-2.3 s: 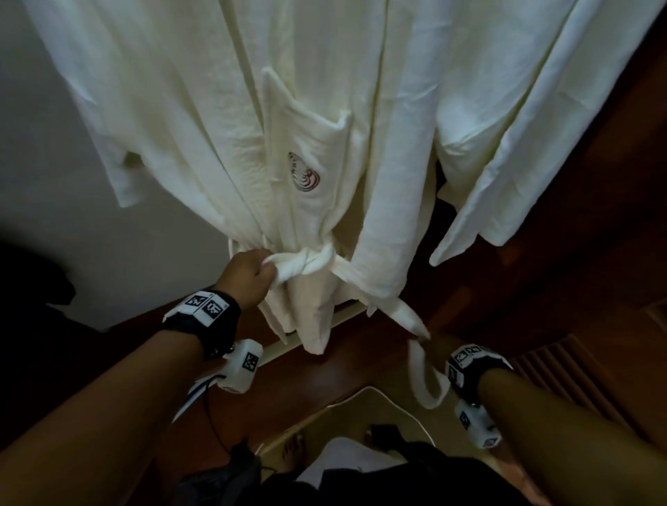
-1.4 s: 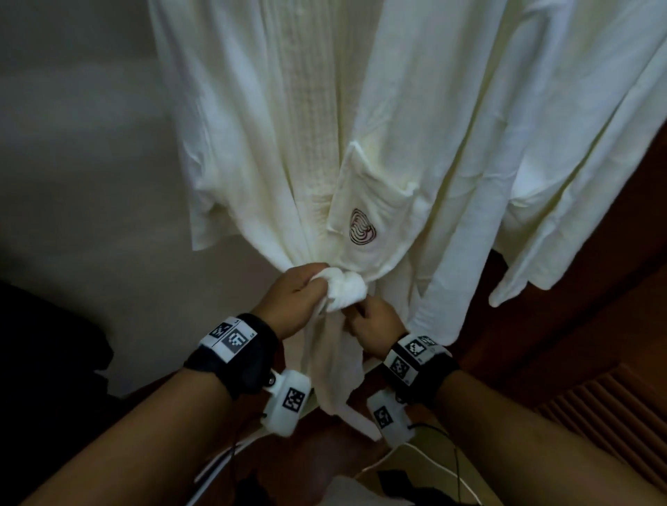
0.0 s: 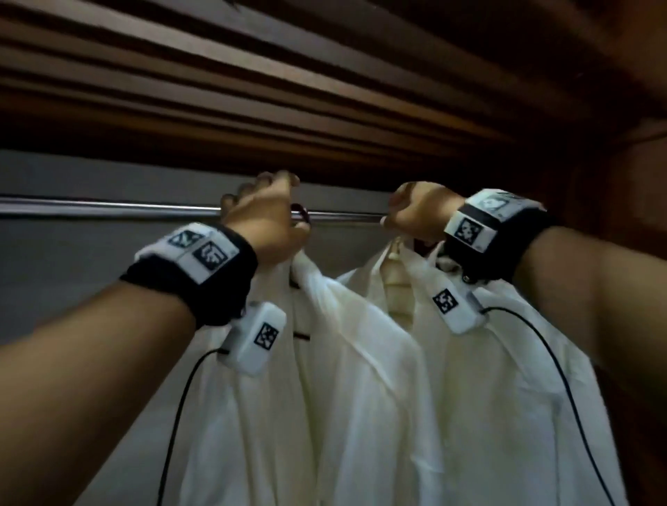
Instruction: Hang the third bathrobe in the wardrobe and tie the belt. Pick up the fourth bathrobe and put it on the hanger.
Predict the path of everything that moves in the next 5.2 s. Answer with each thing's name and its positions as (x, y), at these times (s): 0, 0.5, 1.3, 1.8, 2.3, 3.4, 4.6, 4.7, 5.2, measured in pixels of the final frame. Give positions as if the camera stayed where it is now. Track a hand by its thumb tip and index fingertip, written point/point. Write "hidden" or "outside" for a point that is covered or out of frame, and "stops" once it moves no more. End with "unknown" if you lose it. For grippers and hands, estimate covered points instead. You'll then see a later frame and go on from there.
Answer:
white bathrobe: (313, 402) (351, 355) (365, 362) (362, 363) (368, 375) hidden hidden hidden hidden
dark red hanger: (298, 266) (335, 256) (342, 256) (347, 256) (350, 257) hidden hidden hidden hidden
left hand: (305, 221)/(294, 189) (359, 229)/(334, 230) (368, 226)/(335, 223) (371, 228)/(342, 224) (373, 231)/(342, 221) unknown

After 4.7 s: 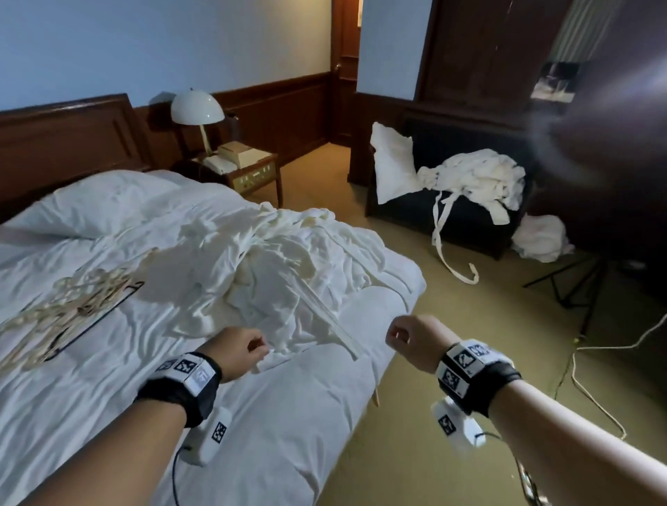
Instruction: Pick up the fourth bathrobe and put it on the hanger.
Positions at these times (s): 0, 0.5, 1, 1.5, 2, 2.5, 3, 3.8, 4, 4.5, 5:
white bathrobe: (292, 261) (292, 261) (292, 261) (292, 261) (286, 256) (301, 254) (308, 249) (268, 275) (239, 316) outside (164, 477)
left hand: (269, 349)/(264, 354) (254, 272)/(252, 276) (237, 255)/(235, 258) (239, 268)/(236, 269) (239, 277)/(236, 279) (270, 277)/(260, 264) (257, 318)/(248, 300) (199, 383)/(199, 374) outside outside outside
right hand: (390, 337)/(393, 344) (348, 256)/(351, 261) (306, 231)/(308, 234) (279, 221)/(274, 211) (283, 221)/(284, 225) (301, 279)/(303, 285) (294, 278)/(280, 270) (181, 371)/(185, 374) (122, 433)/(115, 435) (33, 493)/(25, 487) (103, 398)/(104, 393)

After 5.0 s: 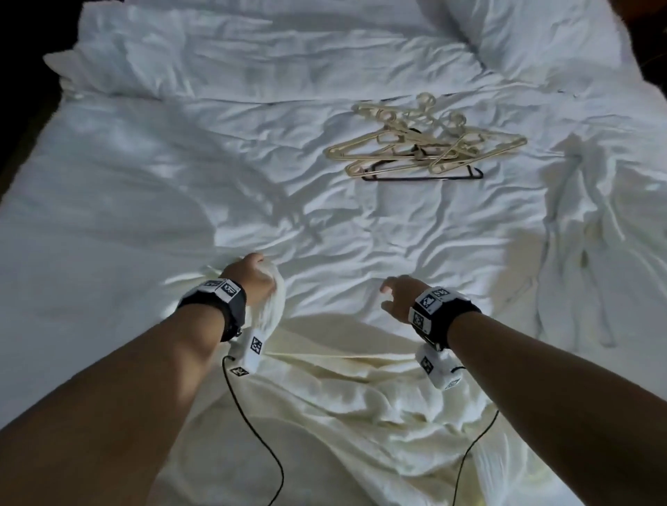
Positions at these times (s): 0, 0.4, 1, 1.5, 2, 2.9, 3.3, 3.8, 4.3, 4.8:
white bathrobe: (349, 407) (345, 414) (354, 404) (351, 398) (330, 405) (351, 449) outside outside outside outside
cream plastic hanger: (388, 144) (388, 144) (388, 144) (391, 171) (376, 241) (170, 389) outside outside outside outside
left hand: (269, 279)/(263, 255) (273, 292)/(273, 253) (263, 262)/(270, 259) (263, 265)/(272, 257) (268, 265)/(261, 272) outside outside outside outside outside
right hand: (382, 303)/(382, 290) (361, 245)/(363, 228) (345, 224)/(343, 180) (339, 204)/(341, 192) (336, 293)/(342, 283) outside outside outside outside outside

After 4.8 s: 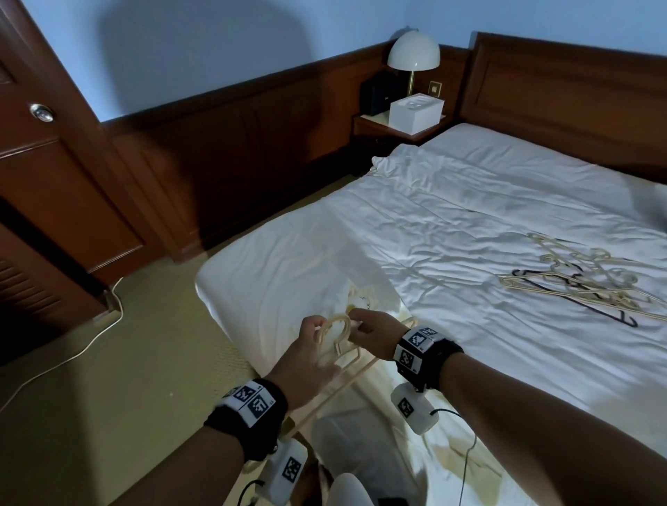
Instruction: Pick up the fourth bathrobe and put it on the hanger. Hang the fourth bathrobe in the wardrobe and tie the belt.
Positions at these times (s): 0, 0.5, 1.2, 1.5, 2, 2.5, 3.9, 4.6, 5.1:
white bathrobe: (391, 428) (394, 422) (397, 391) (382, 396) (367, 374) (235, 263) outside outside outside
cream plastic hanger: (349, 360) (351, 352) (321, 321) (310, 313) (296, 302) (177, 199) outside outside outside
left hand: (341, 365)/(329, 323) (347, 349)/(337, 334) (311, 323)/(308, 308) (305, 301)/(301, 290) (279, 293)/(276, 289) (55, 225)/(63, 220) outside outside outside
right hand: (348, 332)/(347, 330) (353, 328)/(365, 329) (431, 301)/(422, 291) (367, 360)/(365, 331) (313, 283)/(324, 268) (198, 180)/(204, 169) outside outside outside

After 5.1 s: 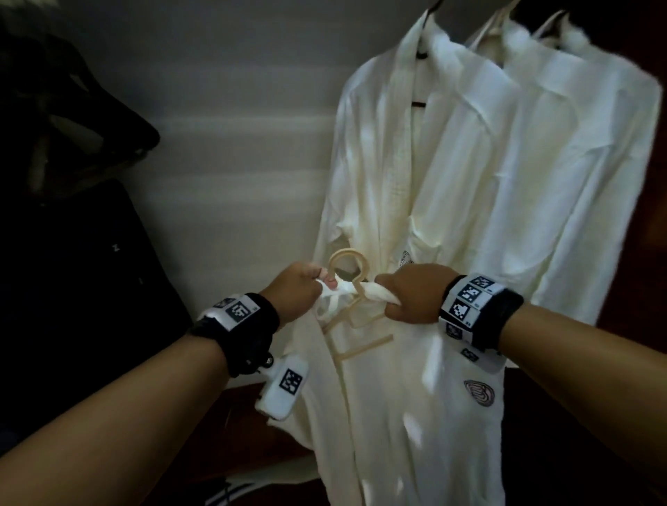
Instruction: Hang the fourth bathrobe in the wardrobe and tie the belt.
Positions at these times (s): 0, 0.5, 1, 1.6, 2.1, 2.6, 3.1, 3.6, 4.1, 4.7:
white bathrobe: (396, 396) (383, 388) (410, 392) (401, 405) (371, 375) (342, 251) (340, 169) (345, 173) (351, 181) (336, 186)
cream plastic hanger: (360, 315) (375, 297) (374, 306) (374, 278) (350, 277) (339, 154) (351, 41) (357, 63) (353, 73) (353, 73)
left hand: (318, 292)/(334, 290) (345, 304)/(336, 302) (350, 272)/(359, 272) (367, 273)/(374, 258) (361, 288)/(340, 240) (301, 139)/(295, 149) (301, 15)/(291, 45) (311, 28)/(310, 48) (330, 44)/(313, 48) (318, 53)/(311, 52)
right hand: (385, 308)/(376, 287) (404, 288)/(405, 279) (403, 304)/(405, 288) (398, 303)/(400, 290) (377, 280)/(383, 271) (358, 132)/(365, 124) (360, 10)/(371, 9) (380, 5)/(380, 2) (445, 68)/(440, 52) (350, 62)/(378, 35)

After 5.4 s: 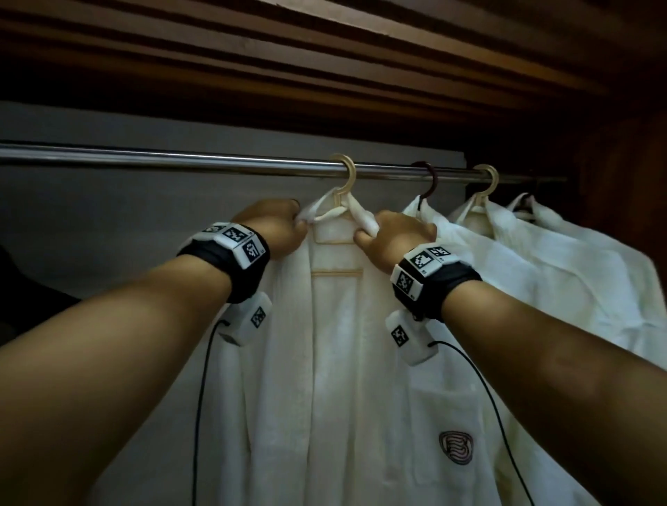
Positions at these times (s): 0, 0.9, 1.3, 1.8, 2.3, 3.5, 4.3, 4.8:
white bathrobe: (344, 370) (344, 402) (376, 436) (365, 458) (343, 476) (359, 422) (357, 444) (366, 453)
left hand: (307, 218)/(294, 218) (335, 505)/(328, 500) outside outside outside (323, 483)/(305, 466) outside outside
right hand: (362, 228)/(369, 230) outside/(419, 446) outside outside outside outside outside outside

